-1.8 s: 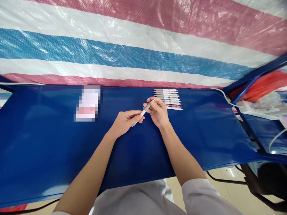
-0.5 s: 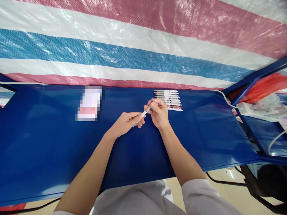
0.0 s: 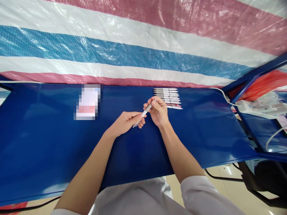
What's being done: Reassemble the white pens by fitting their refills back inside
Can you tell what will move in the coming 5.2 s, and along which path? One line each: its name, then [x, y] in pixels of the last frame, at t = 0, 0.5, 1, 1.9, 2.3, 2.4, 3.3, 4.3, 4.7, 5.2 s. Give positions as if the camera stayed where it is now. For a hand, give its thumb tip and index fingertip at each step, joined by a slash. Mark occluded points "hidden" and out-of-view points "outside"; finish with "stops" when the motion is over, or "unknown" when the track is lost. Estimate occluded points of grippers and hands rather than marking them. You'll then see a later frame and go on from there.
white pen with grey grip: [143, 113] [144, 112] [145, 112] [128, 103] [127, 106] [126, 106] [155, 105] [152, 103] stops
left hand: [144, 116]/[147, 119] [144, 115]/[145, 118] [145, 115]/[146, 114] [135, 102]/[131, 103] [119, 101]/[120, 100] [113, 101]/[119, 101] [129, 110]/[131, 104] [134, 114]/[133, 103] stops
right hand: [152, 101]/[151, 100] [151, 100]/[151, 98] [151, 99]/[149, 96] [142, 109]/[143, 100] [141, 107]/[142, 102] [142, 104]/[142, 101] [172, 97]/[170, 96] [171, 99]/[167, 103] stops

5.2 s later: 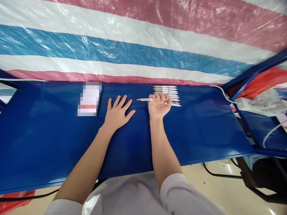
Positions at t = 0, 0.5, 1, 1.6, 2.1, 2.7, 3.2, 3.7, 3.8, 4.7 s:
white pen with grey grip: [152, 100] [153, 100] [152, 100] [152, 100] [151, 101] [152, 100] [153, 101] [149, 102] [148, 103] [140, 110]
right hand: [170, 97]/[167, 101] [171, 97]/[168, 101] [171, 97]/[167, 102] [169, 98]/[167, 102] [167, 98]/[167, 102] [169, 98]/[166, 102] [170, 98]/[166, 102] [172, 96]/[162, 102] [174, 96]/[161, 102] [142, 114]/[139, 111]

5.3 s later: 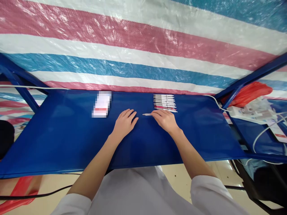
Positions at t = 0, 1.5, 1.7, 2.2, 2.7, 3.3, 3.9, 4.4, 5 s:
white pen with grey grip: [154, 114] [166, 112] [166, 112] [166, 112] [166, 112] [166, 112] [165, 111] [168, 112] [163, 114]
left hand: [138, 118]/[137, 113] [139, 120]/[138, 113] [131, 119]/[133, 112] [131, 121]/[130, 111] [131, 121]/[131, 111] [131, 119]/[131, 112] [160, 111]/[161, 106] [162, 111]/[163, 107] [155, 110]/[158, 107]
right hand: [154, 115]/[151, 114] [161, 113]/[156, 111] [150, 115]/[147, 112] [137, 120]/[138, 112] [137, 120]/[138, 112] [138, 118]/[138, 111] [164, 100]/[160, 96] [164, 97]/[160, 95] [163, 101]/[160, 97]

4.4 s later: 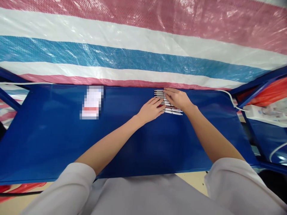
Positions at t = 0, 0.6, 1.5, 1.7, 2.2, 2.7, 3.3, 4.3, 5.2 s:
white pen with grey grip: [170, 112] [165, 114] [154, 116] [149, 115] [147, 115] [133, 111] [135, 109] [135, 106] hidden
bunch of white pens: [168, 101] [165, 104] [159, 107] [157, 107] [157, 107] [150, 108] [149, 108] [148, 108] [142, 104]
left hand: [164, 112]/[166, 106] [156, 111]/[159, 106] [146, 109]/[154, 111] [142, 106]/[150, 110] [142, 110]/[153, 110] [139, 108]/[144, 103] [134, 123]/[141, 109] [136, 121]/[141, 108] [143, 116]/[138, 98]
right hand: [167, 95]/[162, 91] [165, 99]/[162, 93] [161, 103]/[160, 98] [162, 103]/[160, 101] [161, 106]/[159, 102] [164, 106]/[155, 101] [164, 115]/[154, 106] [161, 116]/[153, 108] [149, 112]/[145, 105]

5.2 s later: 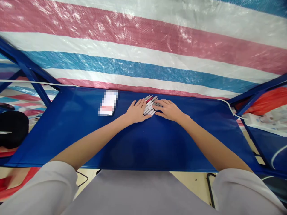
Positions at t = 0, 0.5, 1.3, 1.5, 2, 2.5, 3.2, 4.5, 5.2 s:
bunch of white pens: [150, 106] [150, 106] [147, 105] [145, 105] [146, 105] [144, 104] stops
left hand: [151, 115]/[147, 101] [151, 115]/[146, 101] [145, 115]/[146, 100] [143, 114]/[145, 100] [148, 114]/[146, 99] [142, 113]/[145, 98] [143, 112]/[146, 98] [143, 111]/[146, 97] [134, 120]/[134, 111]
right hand: [156, 112]/[153, 106] [155, 113]/[151, 101] [153, 113]/[150, 102] [150, 113]/[149, 103] [151, 113]/[148, 102] [149, 112]/[147, 101] [147, 111]/[146, 100] [145, 110]/[145, 100] [154, 119]/[156, 110]

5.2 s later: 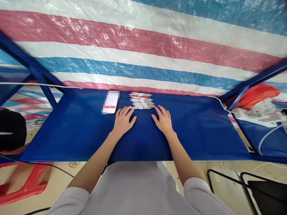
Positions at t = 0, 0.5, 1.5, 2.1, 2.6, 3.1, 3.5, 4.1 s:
left hand: [135, 117]/[135, 109] [136, 123]/[135, 114] [138, 112]/[140, 109] [137, 111]/[141, 110] [139, 110]/[142, 110] [139, 111]/[143, 111] [142, 112]/[144, 112] [143, 111]/[144, 109]
right hand: [153, 115]/[155, 107] [152, 119]/[154, 111] [152, 116]/[153, 109] [152, 116]/[152, 110] [153, 116]/[151, 111] [153, 116]/[151, 111] [152, 116]/[151, 111] [153, 108]/[153, 104]

